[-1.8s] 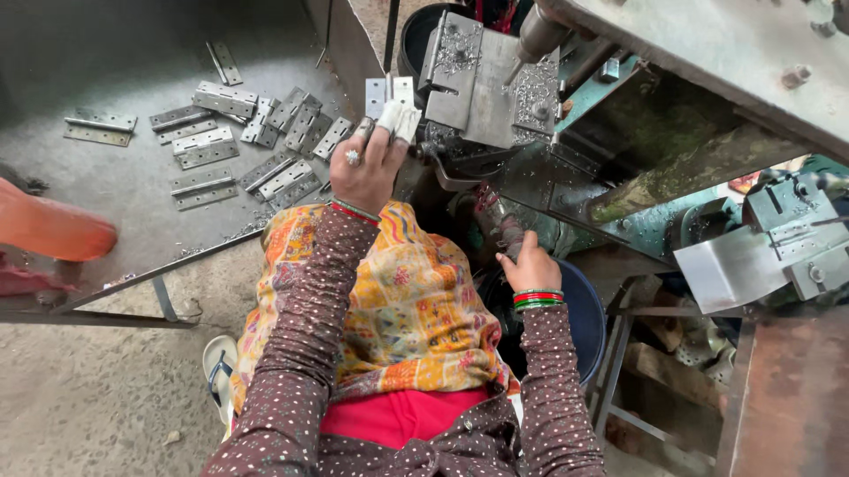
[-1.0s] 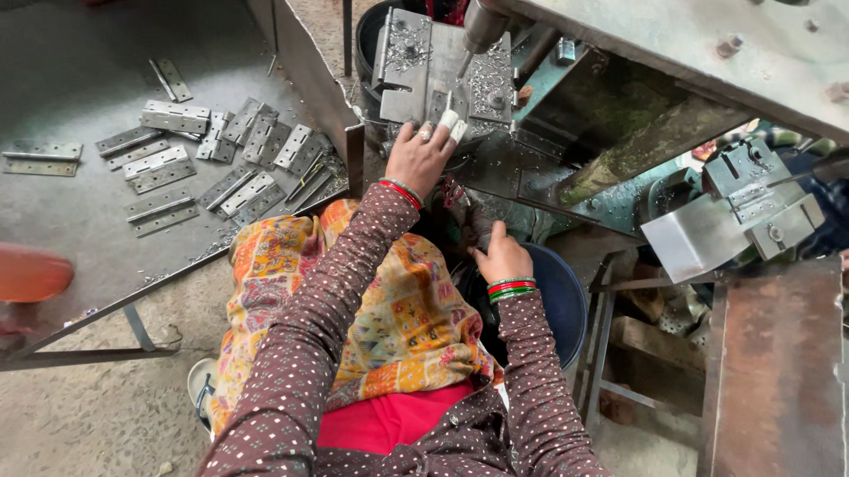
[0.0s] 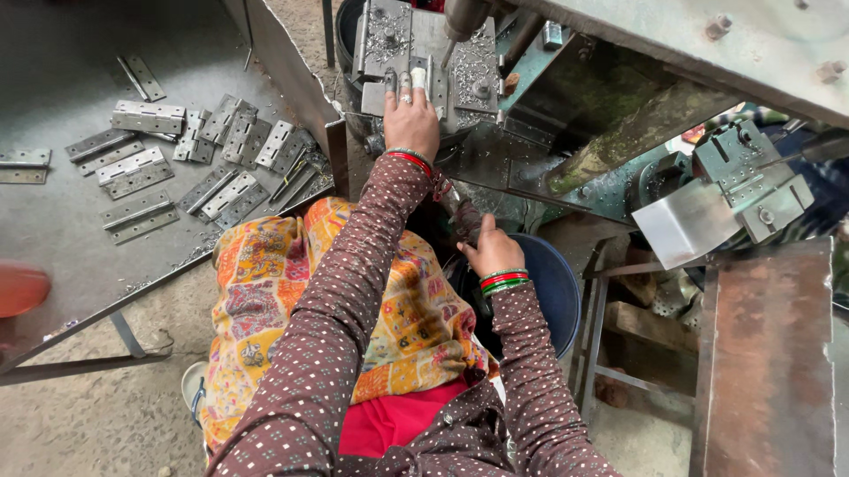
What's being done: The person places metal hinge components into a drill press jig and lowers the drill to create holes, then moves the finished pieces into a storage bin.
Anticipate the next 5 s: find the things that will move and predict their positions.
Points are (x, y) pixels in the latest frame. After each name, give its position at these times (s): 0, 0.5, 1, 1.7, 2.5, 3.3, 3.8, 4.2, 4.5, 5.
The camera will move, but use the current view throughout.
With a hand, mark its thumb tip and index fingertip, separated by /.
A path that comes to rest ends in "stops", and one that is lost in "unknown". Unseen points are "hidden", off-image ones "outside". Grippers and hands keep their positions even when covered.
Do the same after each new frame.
steel butt hinge: (428, 82) (428, 77) (434, 66) (427, 50) (434, 47) (429, 36) (420, 109) (431, 91) (416, 93) (423, 87)
left hand: (426, 112)/(421, 103) (425, 106)/(417, 103) (432, 95)/(427, 93) (423, 86)/(418, 86) (424, 86)/(421, 88) (418, 78)/(419, 78) (414, 137)/(411, 128) (415, 104)/(412, 90) (410, 108)/(406, 90) (420, 113)/(413, 104)
right hand: (460, 246)/(489, 226) (451, 265)/(480, 229) (452, 263)/(484, 236) (449, 263)/(482, 229) (448, 269)/(479, 230) (443, 267)/(473, 227) (451, 245)/(480, 222) stops

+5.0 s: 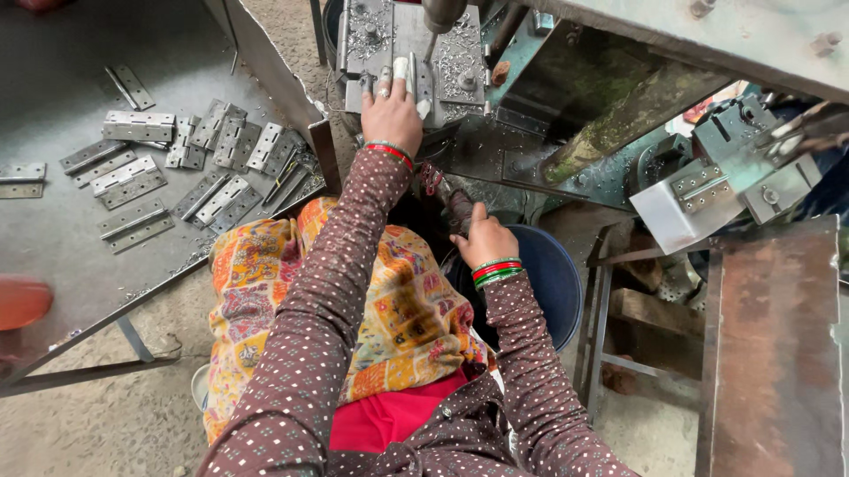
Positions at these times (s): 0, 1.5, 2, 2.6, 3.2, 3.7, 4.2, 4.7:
steel butt hinge: (415, 82) (427, 54) (418, 49) (423, 46) (428, 36) (421, 37) (417, 24) (417, 24)
left hand: (412, 109)/(406, 100) (417, 85)/(415, 84) (411, 88)/(410, 86) (416, 83)/(413, 82) (418, 77)/(416, 76) (421, 88)/(420, 83) (376, 134)/(376, 105) (227, 156)/(214, 145)
right hand: (453, 238)/(481, 216) (452, 253)/(482, 217) (449, 250)/(480, 215) (453, 245)/(484, 215) (454, 239)/(485, 212) (453, 257)/(483, 215) (457, 243)/(486, 217) (455, 246)/(484, 214)

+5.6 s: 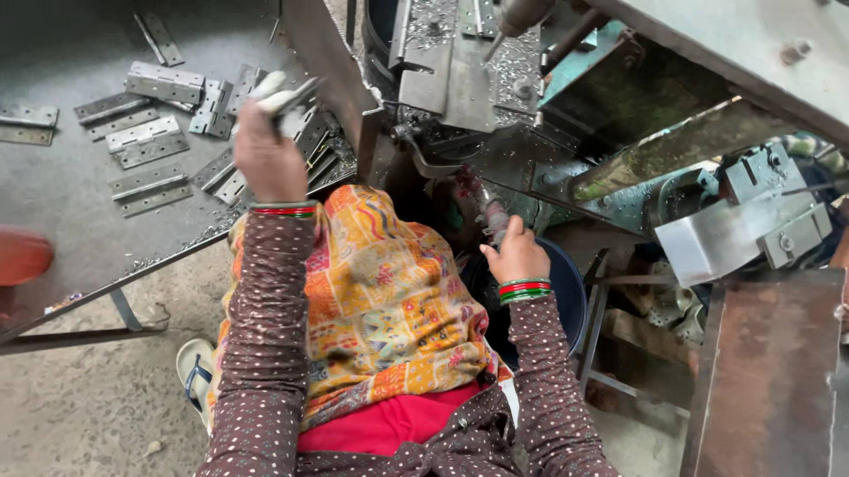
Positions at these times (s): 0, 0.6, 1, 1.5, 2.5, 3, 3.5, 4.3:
steel butt hinge: (292, 101) (472, 95) (475, 79) (488, 63) (487, 47) (482, 47) (485, 28) (477, 66)
cloth-wrapped drill press lever: (494, 219) (495, 218) (481, 235) (490, 229) (495, 221) (491, 223) (493, 226) (494, 219)
left hand: (291, 121)/(282, 107) (470, 126)/(462, 115) (467, 103)/(462, 92) (483, 88)/(479, 87) (469, 84)/(468, 86) (468, 80)/(465, 84) (471, 67)/(467, 74) (464, 101)/(461, 103)
right hand: (483, 246)/(516, 225) (486, 248)/(516, 222) (472, 269)/(501, 233) (478, 267)/(512, 232) (481, 261)/(515, 227) (480, 262)/(514, 225) (477, 260)/(513, 224) (484, 250)/(514, 226)

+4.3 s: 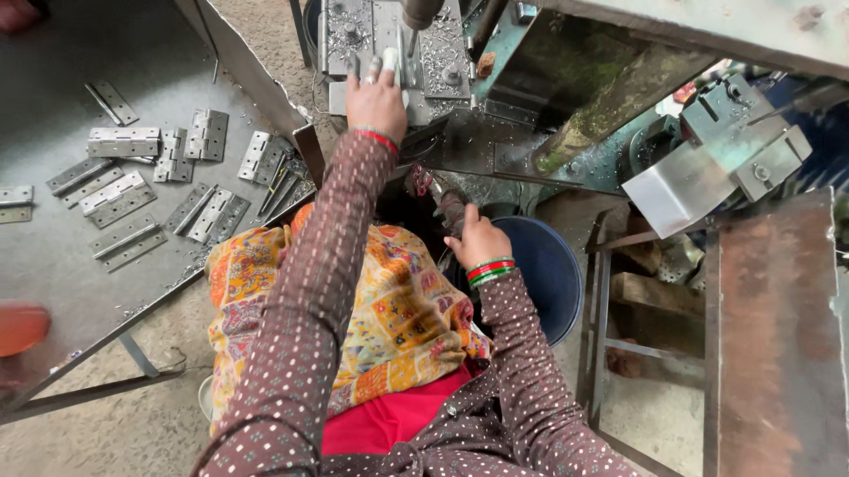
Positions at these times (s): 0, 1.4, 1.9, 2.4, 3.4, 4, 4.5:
steel butt hinge: (402, 66) (412, 86) (408, 78) (404, 73) (407, 43) (393, 35) (378, 49)
left hand: (394, 102)/(394, 104) (413, 119)/(400, 114) (408, 107)/(396, 99) (398, 98)/(396, 101) (398, 88)/(397, 93) (399, 91)/(399, 93) (237, 217)/(217, 198)
right hand: (447, 243)/(473, 215) (449, 240)/(473, 216) (446, 249)/(472, 216) (446, 254)/(473, 217) (444, 265)/(471, 223) (444, 271)/(470, 226) (453, 251)/(479, 217)

